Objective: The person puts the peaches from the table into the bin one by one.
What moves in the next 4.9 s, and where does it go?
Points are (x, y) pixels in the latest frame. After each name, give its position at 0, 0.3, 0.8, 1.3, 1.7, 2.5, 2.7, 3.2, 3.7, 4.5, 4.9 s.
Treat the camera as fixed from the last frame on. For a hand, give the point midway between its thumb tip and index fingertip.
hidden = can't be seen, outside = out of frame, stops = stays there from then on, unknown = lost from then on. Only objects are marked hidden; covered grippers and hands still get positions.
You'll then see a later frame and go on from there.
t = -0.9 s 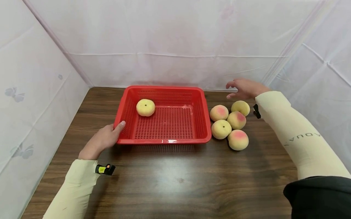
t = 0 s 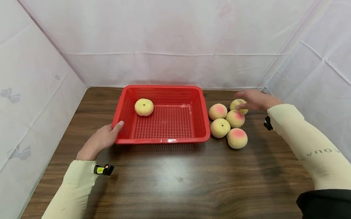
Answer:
yellow peach with pink blush: (235, 119) (235, 119) (235, 119) (235, 119) (234, 120) (235, 119) (235, 119) (236, 118) (238, 115) (239, 113) (239, 111)
right hand: (231, 104) (230, 109) (228, 115) (226, 117) (224, 117) (226, 120) (226, 120) (228, 118) (229, 116) (229, 114) (230, 111)

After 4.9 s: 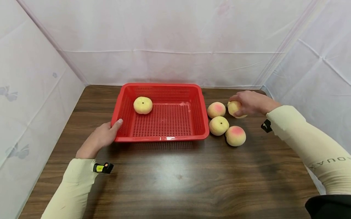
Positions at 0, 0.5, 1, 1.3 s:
yellow peach with pink blush: (237, 109) (236, 106) (233, 103) (230, 101)
right hand: (228, 109) (228, 106) (225, 104) (224, 104)

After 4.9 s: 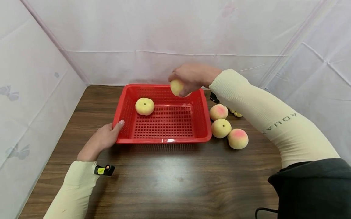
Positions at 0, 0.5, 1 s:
yellow peach with pink blush: (179, 88) (174, 85) (167, 84)
right hand: (173, 89) (166, 87) (160, 86)

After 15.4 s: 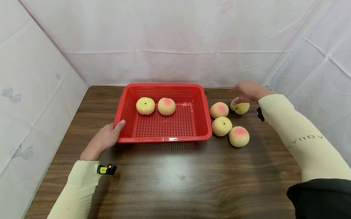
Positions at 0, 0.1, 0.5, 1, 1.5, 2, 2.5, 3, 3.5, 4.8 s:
right hand: (227, 98) (231, 100) (236, 102) (232, 104) (229, 107) (229, 107) (229, 107) (229, 107) (230, 105) (230, 103)

